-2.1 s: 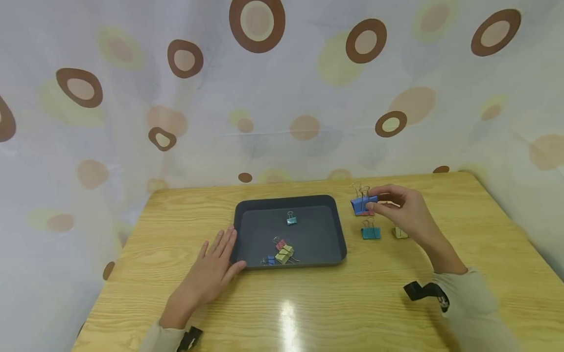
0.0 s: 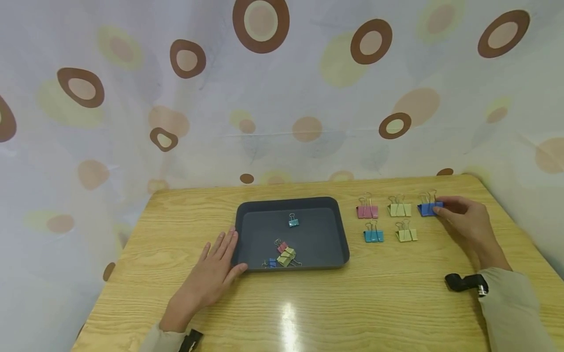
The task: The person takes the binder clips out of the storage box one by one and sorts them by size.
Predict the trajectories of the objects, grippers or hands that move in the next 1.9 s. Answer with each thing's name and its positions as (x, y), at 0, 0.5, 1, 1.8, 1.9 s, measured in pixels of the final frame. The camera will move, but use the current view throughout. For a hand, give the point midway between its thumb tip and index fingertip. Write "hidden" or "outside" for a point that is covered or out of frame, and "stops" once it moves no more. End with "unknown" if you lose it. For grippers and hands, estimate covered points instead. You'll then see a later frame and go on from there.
right hand: (436, 204) (441, 203) (444, 195) (411, 195) (407, 196)

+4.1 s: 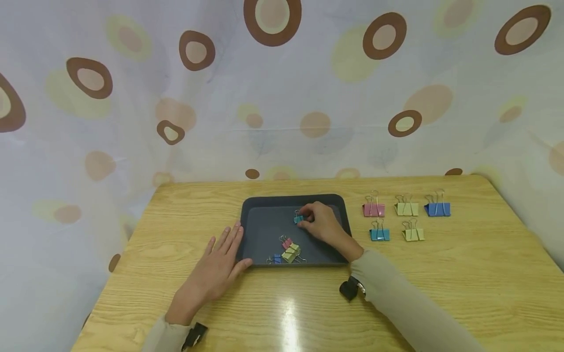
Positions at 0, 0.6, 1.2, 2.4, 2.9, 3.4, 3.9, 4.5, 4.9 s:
small teal binder clip: (299, 218) (298, 222) (306, 223) (362, 241) (379, 257) (384, 261) stops
right hand: (304, 218) (304, 220) (314, 221) (366, 238) (383, 253) (388, 256) (389, 252) (368, 242) (341, 240)

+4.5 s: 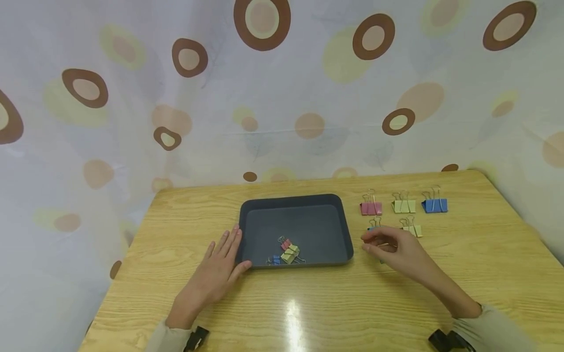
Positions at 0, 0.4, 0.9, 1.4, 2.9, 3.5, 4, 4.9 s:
small pink binder clip: (285, 243) (285, 243) (285, 243) (285, 245) (297, 237) (322, 237) (358, 243) (402, 255)
right hand: (366, 240) (339, 240) (308, 237) (293, 237) (303, 233) (329, 234) (363, 239) (407, 249)

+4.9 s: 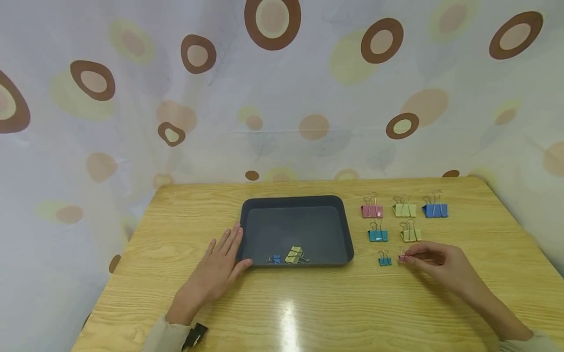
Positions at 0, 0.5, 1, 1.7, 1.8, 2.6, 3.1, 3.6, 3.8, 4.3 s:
small pink binder clip: (403, 258) (415, 261) (421, 261) stops
right hand: (407, 253) (418, 254) (424, 256) (428, 245) (419, 243) (351, 244) (319, 243) (303, 248) (297, 250) (287, 251)

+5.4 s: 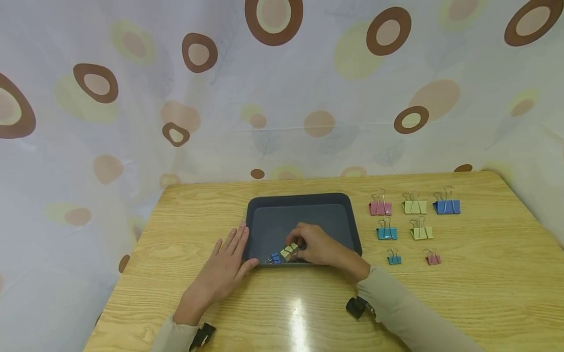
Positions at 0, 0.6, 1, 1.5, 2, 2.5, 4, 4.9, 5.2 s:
medium yellow binder clip: (290, 251) (299, 242) (311, 240) (325, 233) (325, 229) (339, 225) (407, 226) (453, 229) (454, 234)
right hand: (296, 248) (306, 240) (317, 237) (332, 229) (335, 227) (347, 219) (417, 222) (460, 225) (460, 228)

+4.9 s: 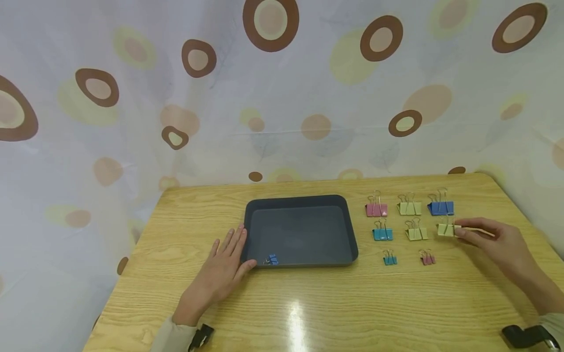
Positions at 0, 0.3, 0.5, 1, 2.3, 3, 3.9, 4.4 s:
right hand: (454, 226) (454, 229) (456, 229) (458, 229) (396, 225) (345, 226) (294, 240) (279, 254)

